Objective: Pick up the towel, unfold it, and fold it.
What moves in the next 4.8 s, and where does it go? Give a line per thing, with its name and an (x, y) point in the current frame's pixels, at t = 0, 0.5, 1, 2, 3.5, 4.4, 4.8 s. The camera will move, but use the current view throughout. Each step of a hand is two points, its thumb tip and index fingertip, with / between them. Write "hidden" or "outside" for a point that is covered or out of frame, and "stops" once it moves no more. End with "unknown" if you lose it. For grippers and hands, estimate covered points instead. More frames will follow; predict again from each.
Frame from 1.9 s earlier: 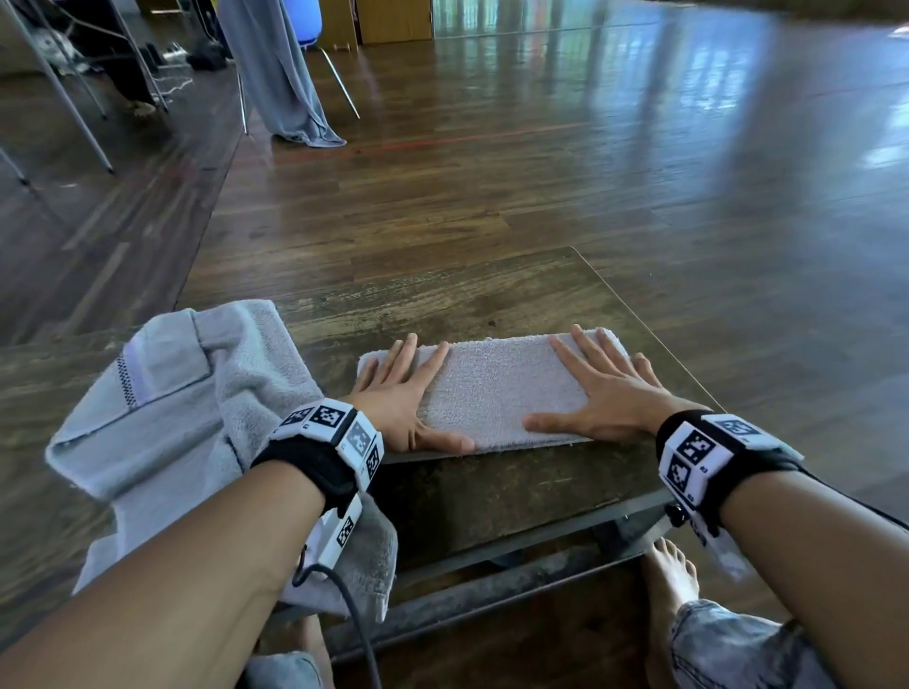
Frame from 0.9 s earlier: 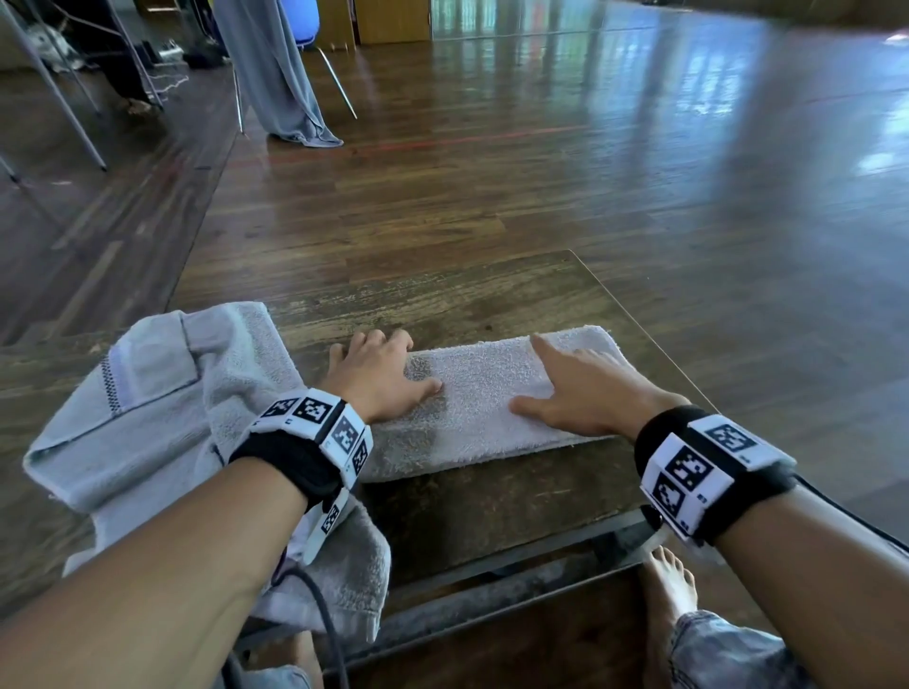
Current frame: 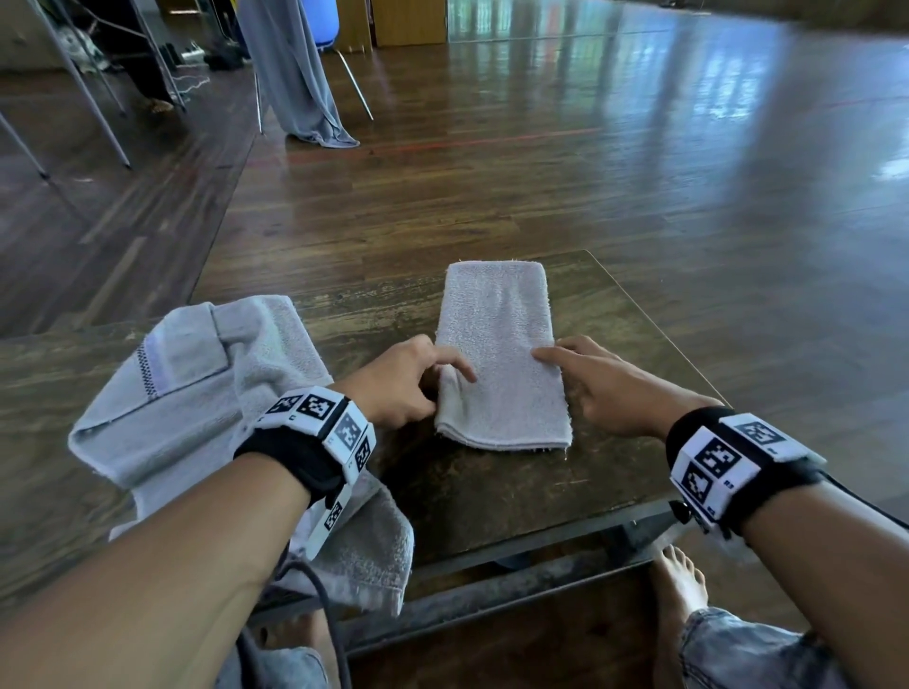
light grey towel with checkered stripe: (500, 354) (496, 326) (494, 407) (488, 405) (479, 365) (486, 384) (491, 385)
left hand: (428, 403)/(475, 382) (456, 314)/(451, 332) (449, 363)/(417, 372) (476, 332)/(461, 327) (554, 418)/(558, 378) (504, 402)/(477, 330) (522, 422)/(476, 333)
right hand: (585, 396)/(533, 351) (533, 385)/(527, 358) (534, 381)/(539, 392) (547, 363)/(571, 378) (547, 371)/(554, 402) (481, 377)/(499, 339) (508, 378)/(525, 336)

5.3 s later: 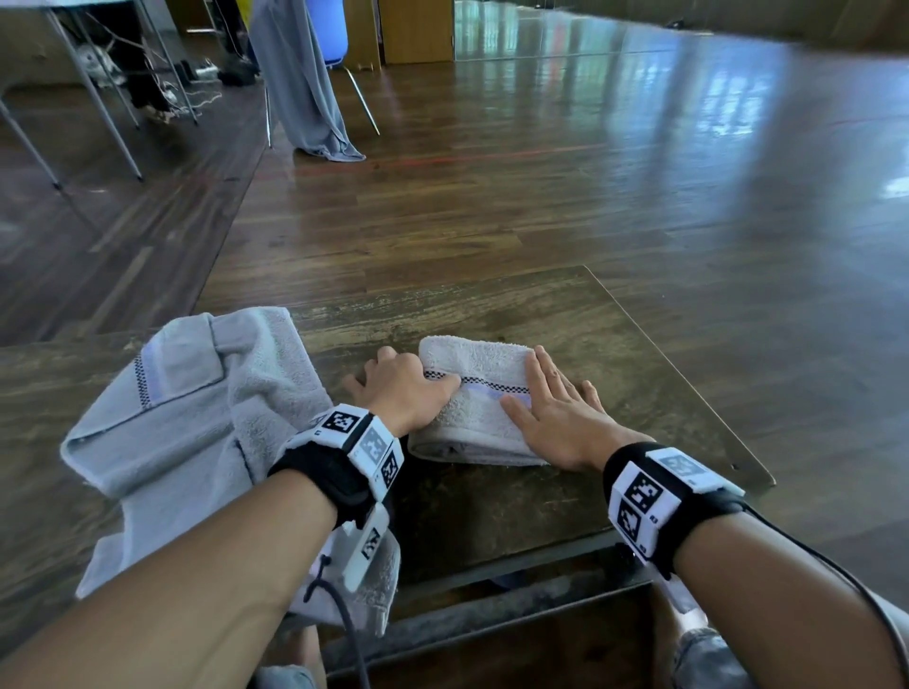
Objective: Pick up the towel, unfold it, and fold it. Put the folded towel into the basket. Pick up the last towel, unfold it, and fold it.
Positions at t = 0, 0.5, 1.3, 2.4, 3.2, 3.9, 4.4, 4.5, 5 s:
light grey towel with checkered stripe: (479, 399) (401, 327) outside outside outside hidden hidden hidden hidden
light grey towel with checkered stripe: (210, 438) (210, 438) (210, 438) (210, 438) (210, 438) (210, 438) (248, 421) (270, 412) (352, 451)
left hand: (458, 374)/(421, 390) (371, 286)/(374, 295) outside outside outside (82, 454)/(95, 472) (207, 448)/(222, 450) (192, 450)/(220, 426) (321, 358)/(319, 359)
right hand: (505, 397)/(530, 354) (452, 281)/(443, 326) outside outside outside (106, 411)/(124, 424) (294, 441)/(308, 443) (351, 412)/(352, 407) (296, 401)/(312, 351)

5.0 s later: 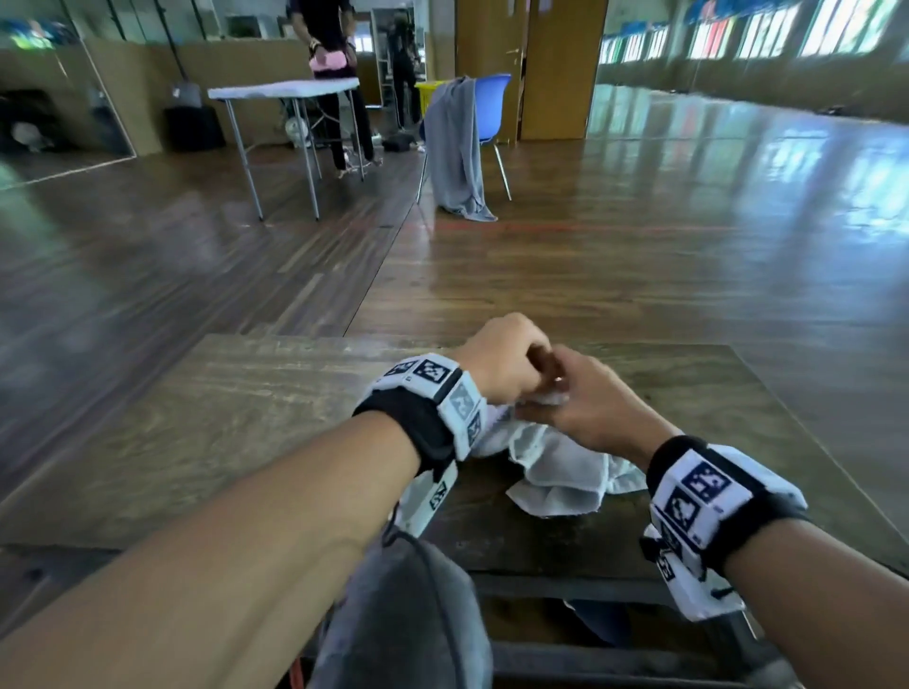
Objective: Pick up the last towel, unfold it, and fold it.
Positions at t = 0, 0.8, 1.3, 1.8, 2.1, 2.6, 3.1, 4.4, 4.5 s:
light grey towel with checkered stripe: (554, 455) (604, 434) (613, 423) (607, 410) (592, 485) (582, 486) (547, 283) (566, 378) (576, 402)
left hand: (539, 382)/(537, 382) (593, 355)/(586, 370) (631, 366)/(641, 315) (557, 342)/(517, 332) (521, 456)/(490, 459) (565, 423)/(557, 417) (500, 241)/(496, 244) (467, 347)/(452, 368) (471, 368)/(449, 388)
right hand: (514, 410)/(527, 376) (683, 402)/(657, 389) (691, 333)/(696, 339) (789, 336)/(761, 335) (722, 488)/(768, 504) (615, 420)/(640, 433) (656, 244)/(647, 240) (710, 351)/(709, 372) (723, 379)/(721, 400)

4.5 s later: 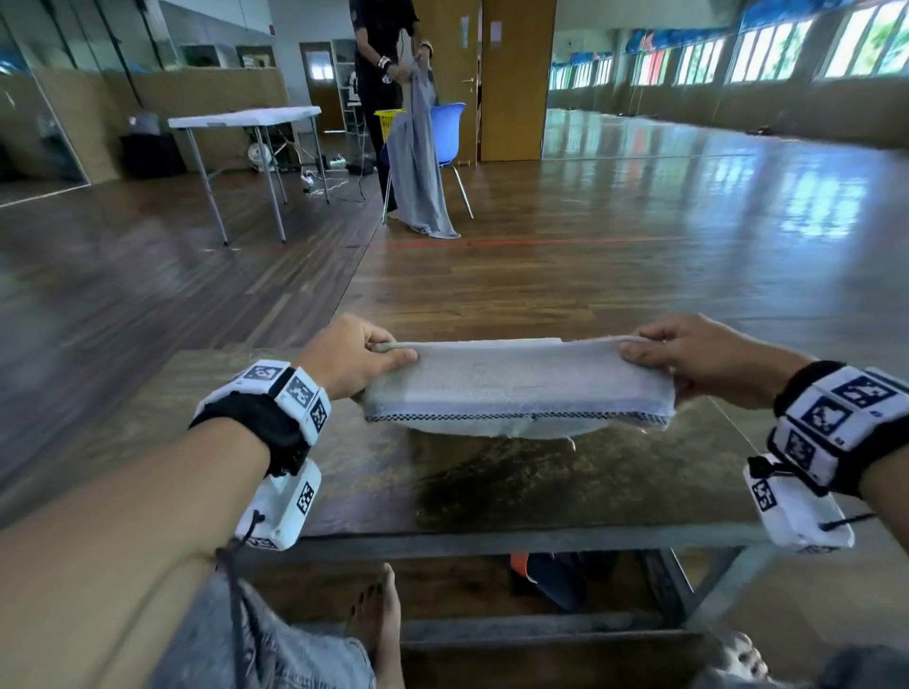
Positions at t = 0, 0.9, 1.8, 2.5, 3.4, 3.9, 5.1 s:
light grey towel with checkered stripe: (518, 386) (506, 436) (518, 422) (529, 421) (530, 419) (528, 419) (506, 432)
left hand: (419, 354)/(402, 372) (436, 344)/(423, 354) (543, 358)/(536, 351) (554, 342)/(547, 348) (556, 333)/(547, 331) (558, 339)/(540, 350) (427, 364)/(429, 367)
right hand: (616, 351)/(618, 368) (569, 352)/(583, 359) (533, 363)/(535, 348) (557, 344)/(562, 325) (557, 341)/(551, 337) (547, 339)/(551, 339) (597, 354)/(599, 360)

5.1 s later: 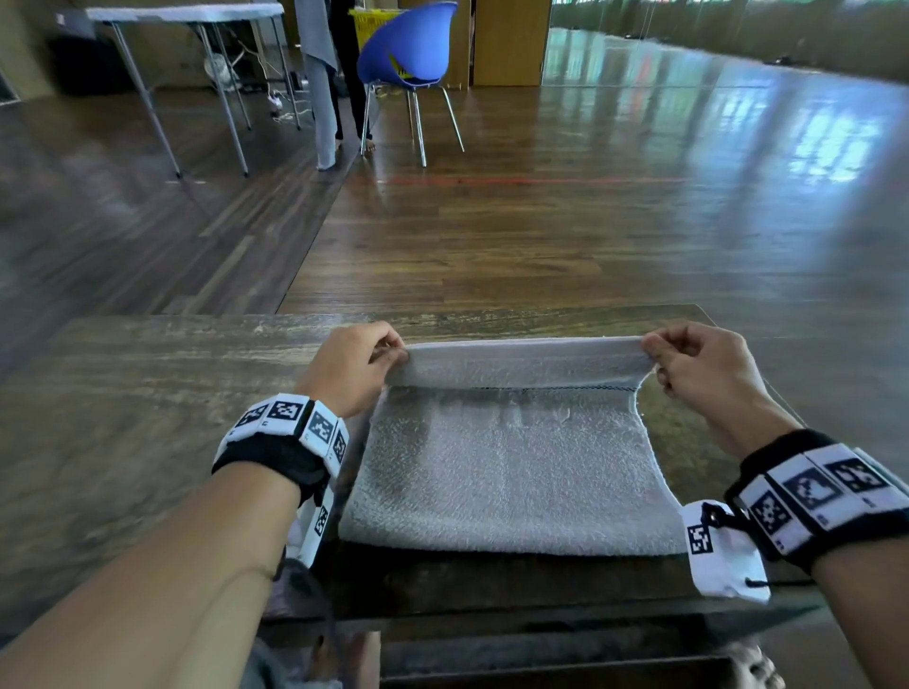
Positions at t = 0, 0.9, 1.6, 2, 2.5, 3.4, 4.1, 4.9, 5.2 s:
light grey towel with checkered stripe: (511, 448) (513, 472) (509, 298) (507, 349) (535, 445) (529, 377) (527, 380) (534, 425) (530, 427)
left hand: (402, 350)/(405, 354) (399, 430)/(397, 433) (376, 295)/(377, 296) (388, 373)/(387, 383) (408, 392)/(393, 409) (404, 328)/(411, 320) (429, 396)/(391, 406) (505, 403)/(479, 414) (541, 436)/(528, 385)
right hand: (639, 339)/(642, 347) (619, 409)/(625, 416) (638, 310)/(638, 312) (632, 361)/(634, 369) (651, 380)/(660, 396) (663, 327)/(660, 326) (645, 409)/(680, 427) (576, 414)/(604, 448) (542, 441)/(520, 399)

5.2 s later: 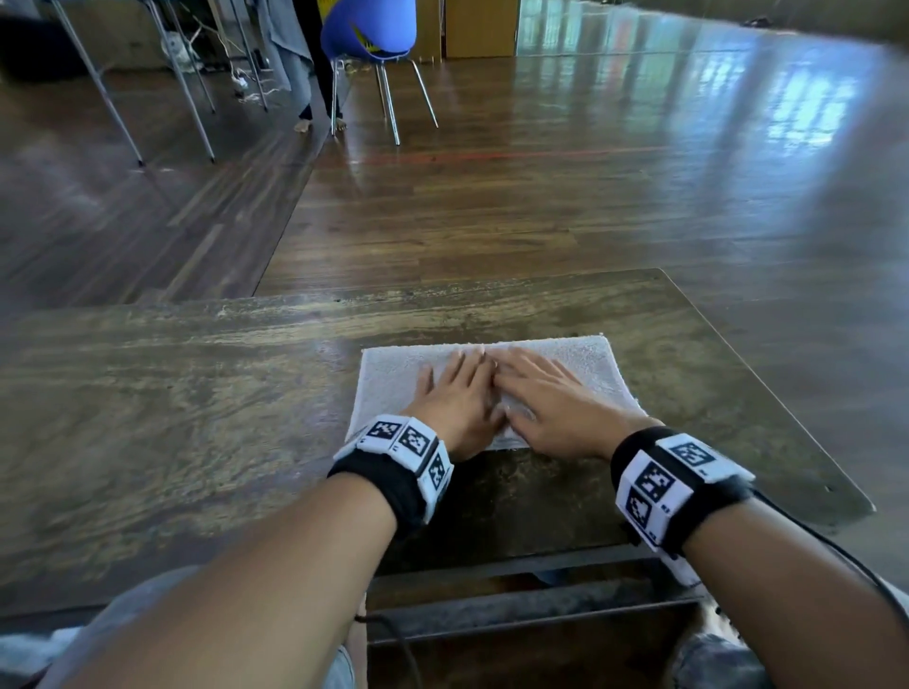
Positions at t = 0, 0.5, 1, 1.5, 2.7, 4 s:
light grey towel with checkered stripe: (493, 391) (493, 391) (493, 391) (485, 397) (536, 372) (528, 367)
left hand: (503, 401)/(491, 353) (510, 420)/(483, 354) (469, 455)/(429, 355) (450, 437)/(428, 358) (491, 350)/(479, 368) (544, 354)/(503, 386)
right hand: (503, 404)/(482, 366) (504, 432)/(523, 350) (524, 434)/(564, 345) (506, 389)/(517, 373) (594, 500)/(551, 382) (546, 391)/(571, 374)

